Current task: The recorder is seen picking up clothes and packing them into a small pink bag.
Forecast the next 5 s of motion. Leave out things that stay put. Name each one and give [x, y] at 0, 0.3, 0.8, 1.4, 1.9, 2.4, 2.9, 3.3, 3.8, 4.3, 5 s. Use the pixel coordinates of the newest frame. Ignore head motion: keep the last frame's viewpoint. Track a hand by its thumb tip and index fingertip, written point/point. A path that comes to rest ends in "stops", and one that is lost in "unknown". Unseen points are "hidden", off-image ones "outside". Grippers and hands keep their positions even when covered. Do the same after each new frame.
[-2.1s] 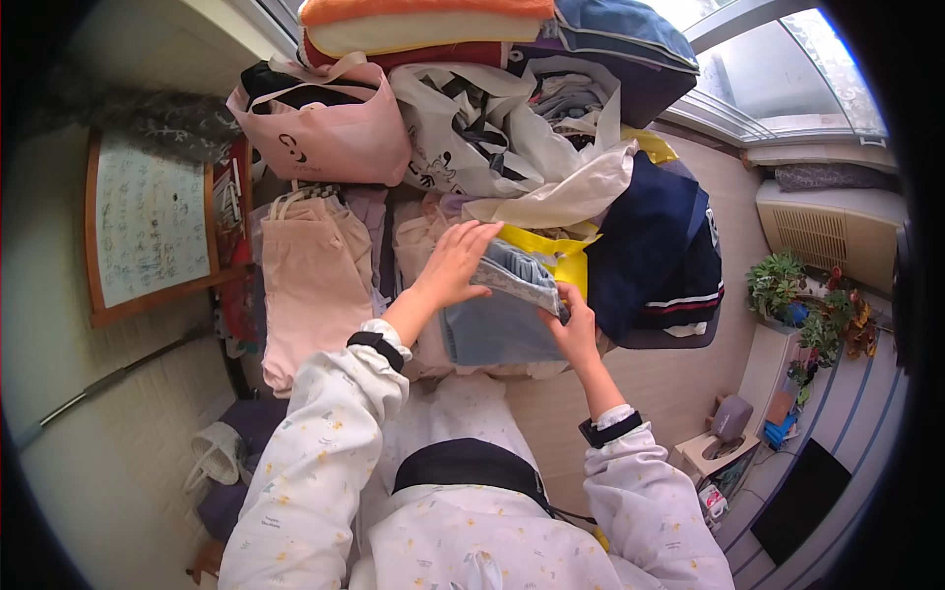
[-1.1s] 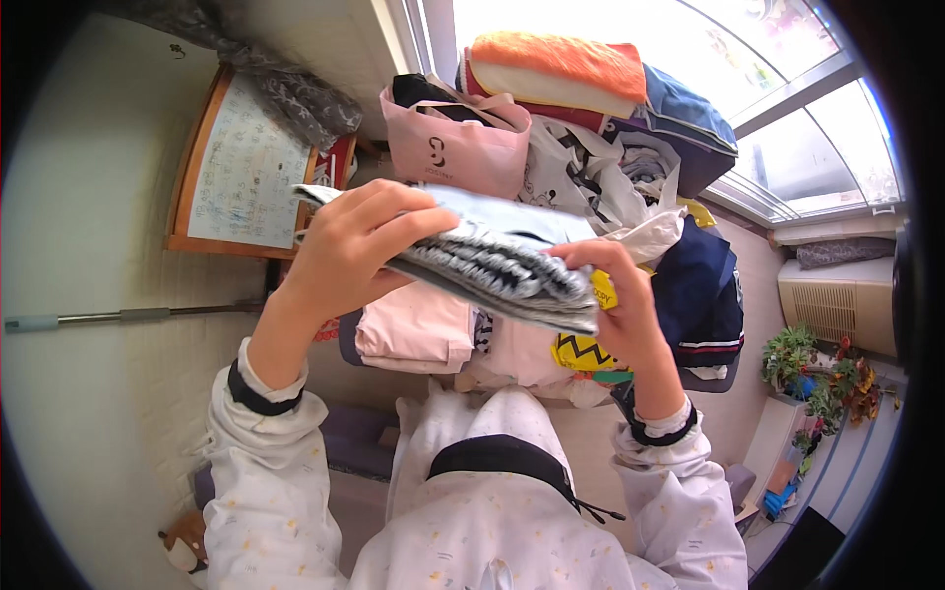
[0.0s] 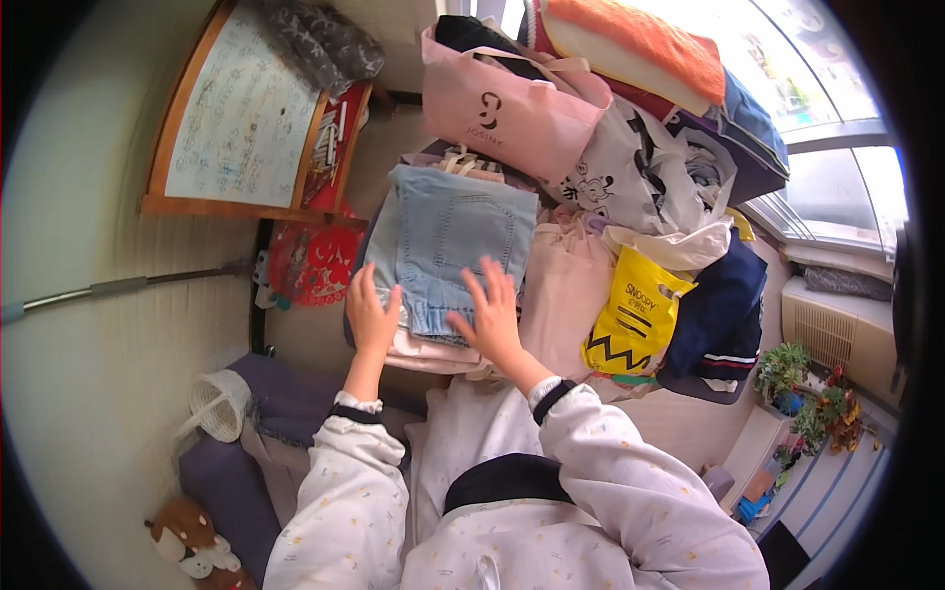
left hand: [401, 291]/[369, 262] [376, 298]/[367, 291] [396, 291]/[381, 285] [367, 324]/[361, 315] [439, 310]/[426, 272] [439, 371]/[450, 316] [414, 360]/[414, 313] [394, 353]/[409, 311] [407, 346]/[439, 313] [421, 371]/[427, 330] [483, 454]/[495, 425]
right hand: [450, 318]/[467, 270] [432, 339]/[435, 299] [484, 276]/[491, 257] [426, 360]/[413, 328] [480, 270]/[511, 255] [472, 257]/[495, 247] [545, 315]/[560, 289] [668, 414]/[690, 403] [667, 476]/[685, 466] [707, 487]/[703, 489] [743, 454]/[736, 463]

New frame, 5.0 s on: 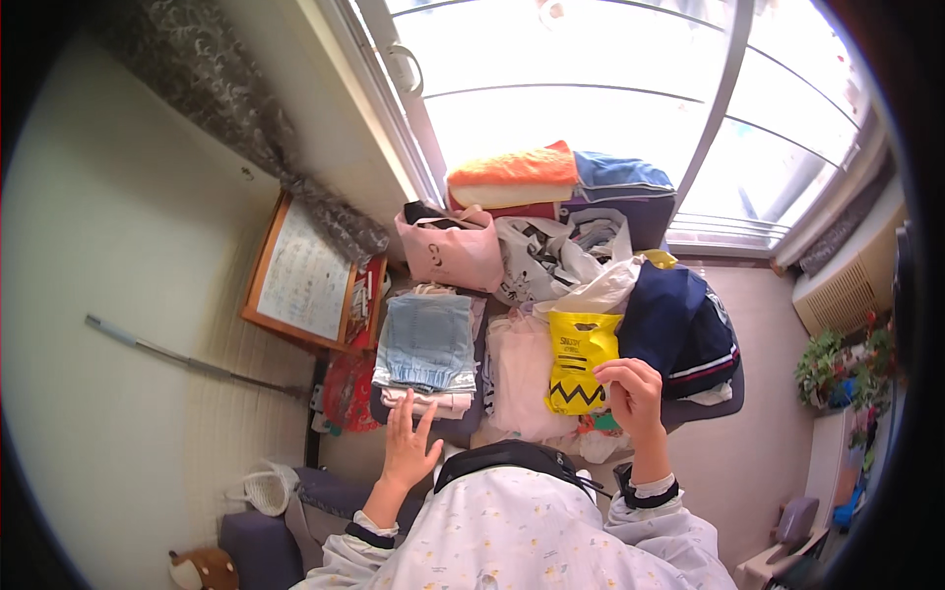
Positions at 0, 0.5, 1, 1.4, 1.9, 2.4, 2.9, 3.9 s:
pink tote bag: [450, 254] [450, 254] [450, 254] [450, 254] [451, 259] [461, 254] [529, 354] [516, 368]
orange and white striped shorts: hidden hidden hidden hidden hidden hidden [523, 351] [479, 359]
black garment: [431, 215] [431, 215] [431, 215] [431, 215] [440, 226] [434, 201] [543, 310] [496, 311]
left hand: [439, 441]/[433, 403] [437, 462]/[428, 431] [409, 424]/[404, 399] [378, 424]/[372, 400] [372, 467]/[367, 457] [382, 423]/[379, 414] [469, 393]/[471, 375] [470, 402]/[469, 402]
right hand: [619, 373]/[607, 378] [545, 371]/[538, 364] [473, 346]/[472, 335] [437, 281]/[433, 254] [487, 268]/[487, 269] [498, 218]/[495, 219] [547, 415]/[541, 410] [531, 395]/[535, 381]

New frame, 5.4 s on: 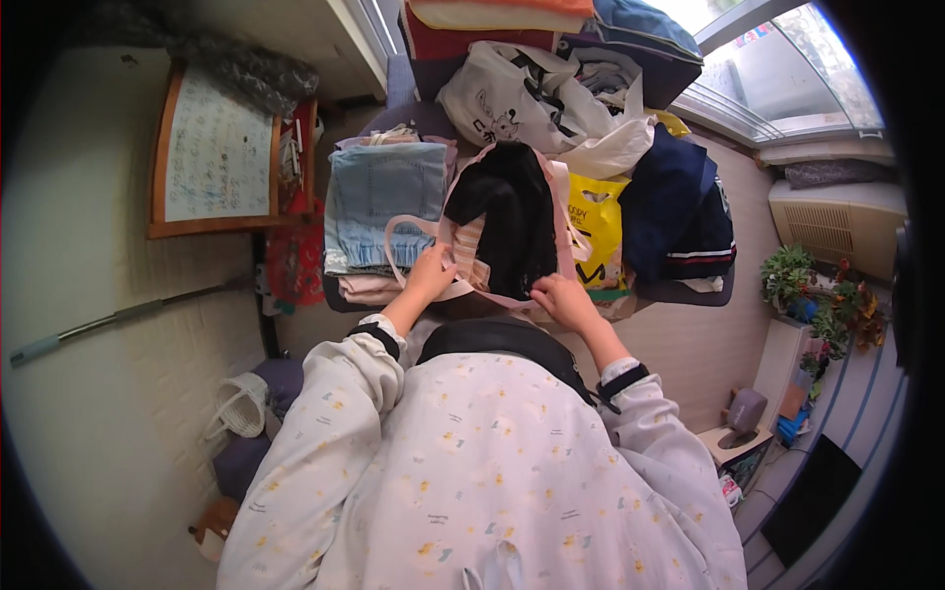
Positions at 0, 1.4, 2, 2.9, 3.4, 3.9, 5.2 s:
pink tote bag: [505, 236] [525, 230] [524, 230] [519, 225] [523, 221] [525, 215] [525, 223]
orange and white striped shorts: [468, 251] [468, 251] [468, 251] [468, 251] [486, 241] [501, 236] [327, 243]
left hand: [452, 267]/[446, 243] [473, 268]/[474, 234] [464, 270]/[463, 238] [465, 266]/[458, 231] [467, 273]/[458, 237] [472, 269]/[462, 234] [340, 268]/[332, 227]
right hand: [534, 294]/[537, 285] [506, 276]/[495, 259] [520, 232]/[494, 206] [496, 207]/[493, 189] [498, 241]/[492, 222] [537, 270]/[534, 253] [531, 191]/[525, 140]

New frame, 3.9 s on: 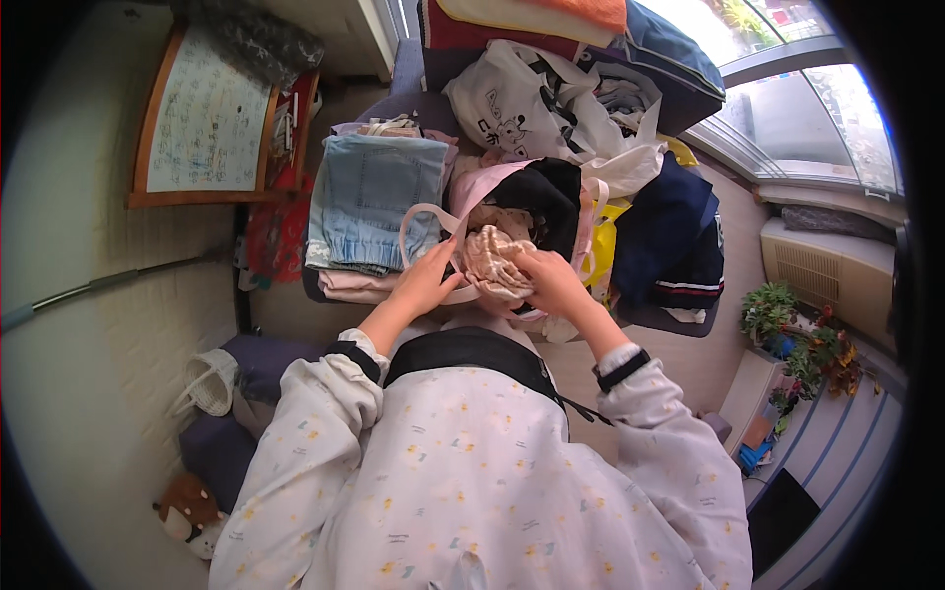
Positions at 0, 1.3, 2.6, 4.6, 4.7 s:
orange and white striped shorts: [498, 263] [306, 295] [137, 294] [220, 285] [222, 282]
cream patterned garment: hidden [492, 239] hidden [700, 234] [698, 236]
left hand: [458, 277]/[451, 238] [321, 279]/[316, 229] [60, 361]/[68, 321] [121, 328]/[125, 290] [121, 327]/[125, 289]
right hand: [525, 287]/[524, 270] [537, 220]/[540, 163] [481, 256]/[480, 204] [809, 198]/[811, 192] [796, 194]/[801, 191]

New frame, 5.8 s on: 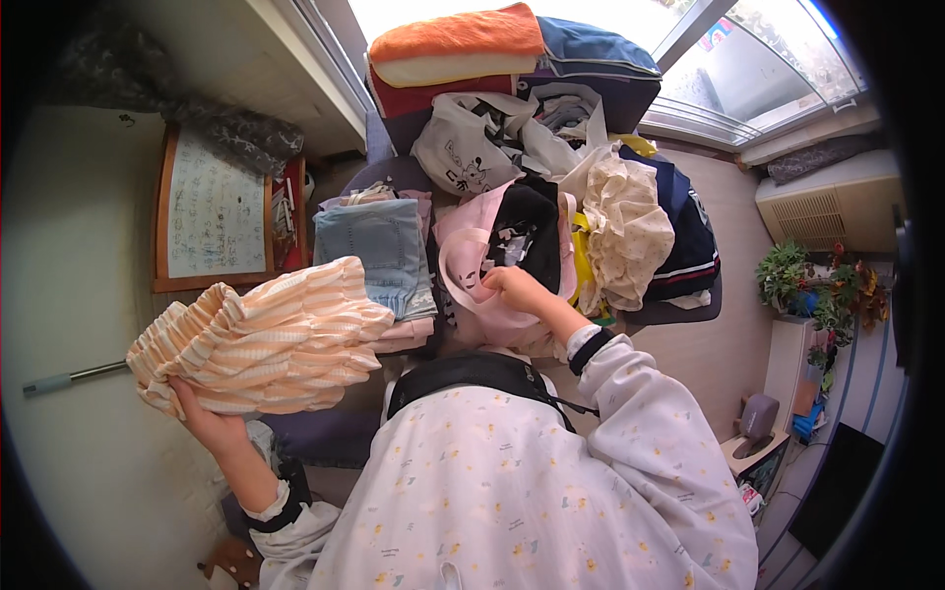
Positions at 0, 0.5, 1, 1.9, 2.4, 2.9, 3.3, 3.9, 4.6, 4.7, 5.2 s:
pink tote bag: [498, 268] [498, 268] [498, 268] [498, 268] [476, 273] [497, 267] [497, 267] [497, 267] [491, 249] [496, 228] [538, 155]
orange and white striped shorts: [258, 342] [251, 346] [254, 341] [261, 331] [261, 334] [259, 336] [260, 333] [281, 328] [309, 322] [353, 305] [406, 332]
black garment with white flowers: [512, 245] [521, 242] [548, 226] [633, 202] stops
black garment: [534, 214] [534, 214] [534, 214] [534, 214] [534, 214] [534, 214] [534, 214] [536, 218] [548, 172] [569, 150] [668, 32]
right hand: [496, 294]/[483, 291] [512, 277]/[502, 264] [608, 224]/[587, 203] [545, 257]/[560, 235] [428, 339]/[416, 301] [497, 261]/[476, 275] [524, 267]/[560, 231] [512, 285]/[551, 260] [514, 239]/[509, 238] [528, 218]/[518, 215] [614, 168]/[590, 159]

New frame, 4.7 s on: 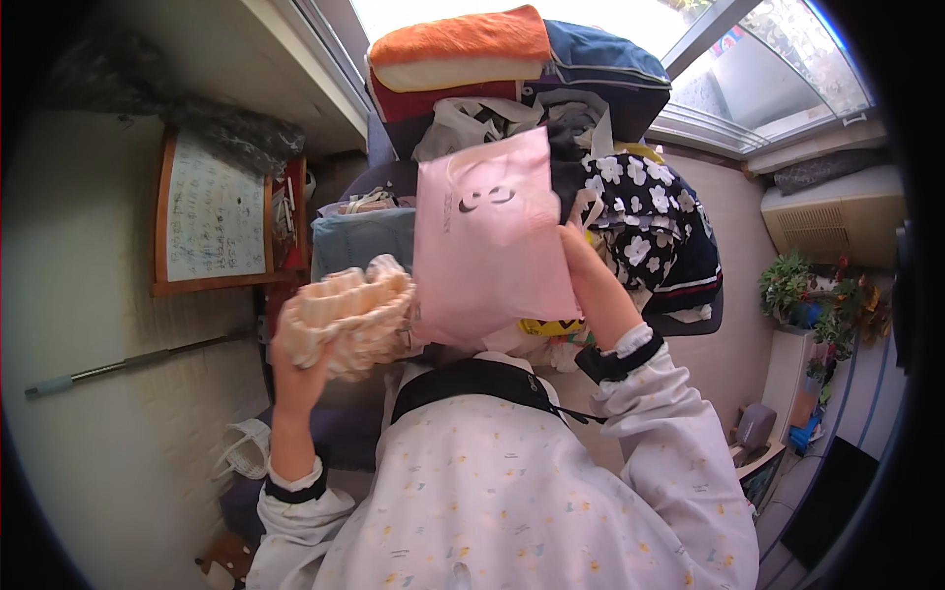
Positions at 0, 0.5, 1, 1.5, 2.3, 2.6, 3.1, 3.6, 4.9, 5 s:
pink tote bag: [493, 239] [536, 172] [524, 250] [405, 253] [255, 238] [227, 250] [280, 258] [481, 272] [644, 304] [615, 294]
orange and white striped shorts: [349, 316] [400, 346] [375, 320] [306, 342] [274, 361] [284, 369] [310, 393] [297, 403] hidden hidden
black garment: [565, 177] [682, 75] [669, 198] [610, 375] [665, 273] [594, 222] [525, 253] [540, 205] stops
left hand: [327, 334]/[300, 302] [386, 312]/[349, 249] [384, 320]/[377, 309] [275, 282]/[274, 280] [179, 327]/[183, 324] [147, 368]/[152, 356] [159, 379]/[161, 369] [286, 368]/[279, 343] [597, 351]/[620, 285] [549, 362]/[563, 291]
right hand: [526, 230]/[516, 227] [614, 187]/[590, 176] [582, 234]/[559, 227] [699, 290]/[686, 284] [758, 263]/[746, 247] [680, 236]/[653, 228] [546, 291]/[570, 271] [591, 254]/[591, 253] [619, 426]/[619, 419] [609, 416]/[609, 412]

